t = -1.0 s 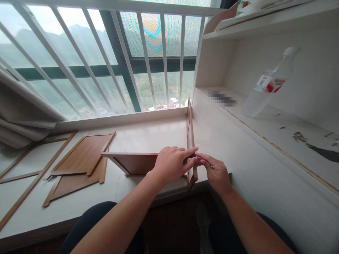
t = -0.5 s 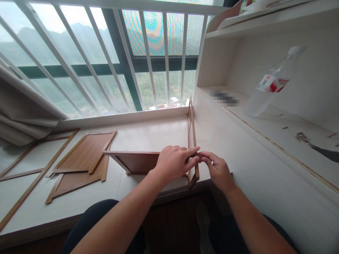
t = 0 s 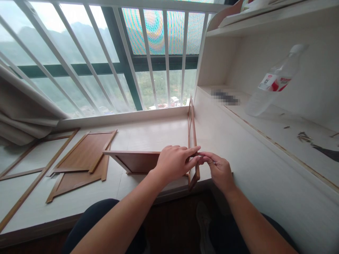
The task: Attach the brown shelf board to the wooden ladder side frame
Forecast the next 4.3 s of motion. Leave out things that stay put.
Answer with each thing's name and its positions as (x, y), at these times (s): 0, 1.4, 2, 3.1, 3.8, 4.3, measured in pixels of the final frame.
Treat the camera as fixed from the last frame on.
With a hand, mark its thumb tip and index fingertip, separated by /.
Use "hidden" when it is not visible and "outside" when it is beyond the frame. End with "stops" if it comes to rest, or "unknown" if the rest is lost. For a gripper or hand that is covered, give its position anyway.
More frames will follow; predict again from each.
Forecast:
small metal hex key: (209, 159) (203, 155) (204, 155) stops
right hand: (204, 157)/(198, 155) (201, 146)/(210, 161) (209, 154)/(206, 165) (209, 149)/(204, 159) (209, 151)/(204, 161) (205, 157)/(199, 157)

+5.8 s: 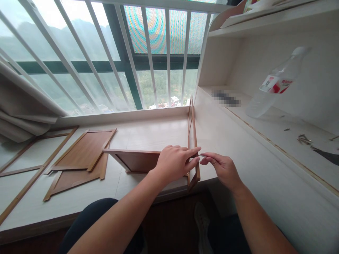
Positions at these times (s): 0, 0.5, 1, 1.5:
right hand: (206, 157)/(201, 155) (208, 156)/(201, 157) (211, 153)/(201, 157) (209, 150)/(205, 165)

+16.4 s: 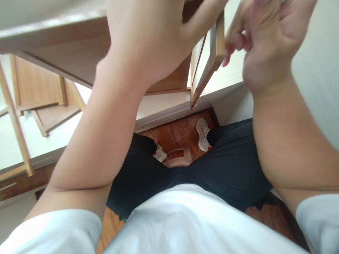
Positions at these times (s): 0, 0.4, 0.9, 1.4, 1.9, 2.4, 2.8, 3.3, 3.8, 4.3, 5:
small metal hex key: hidden (262, 4) (246, 17) (256, 4) outside outside outside outside outside outside outside
left hand: outside/(187, 14) outside outside outside outside outside outside outside outside outside outside
right hand: outside/(227, 33) outside outside outside outside outside/(227, 22) outside/(231, 30) outside/(235, 20) outside/(221, 20) outside/(219, 21) outside/(248, 19)

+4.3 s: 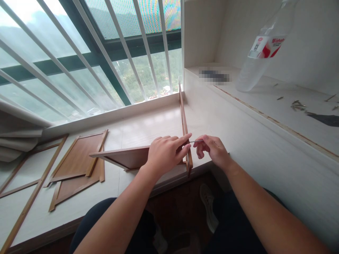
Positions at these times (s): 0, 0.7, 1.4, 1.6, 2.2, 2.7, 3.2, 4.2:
right hand: (203, 136)/(194, 147) (200, 133)/(204, 148) (200, 139)/(202, 150) (201, 140)/(203, 150) (202, 138)/(202, 150) (202, 136)/(201, 150) (199, 136)/(203, 150) (202, 140)/(200, 150)

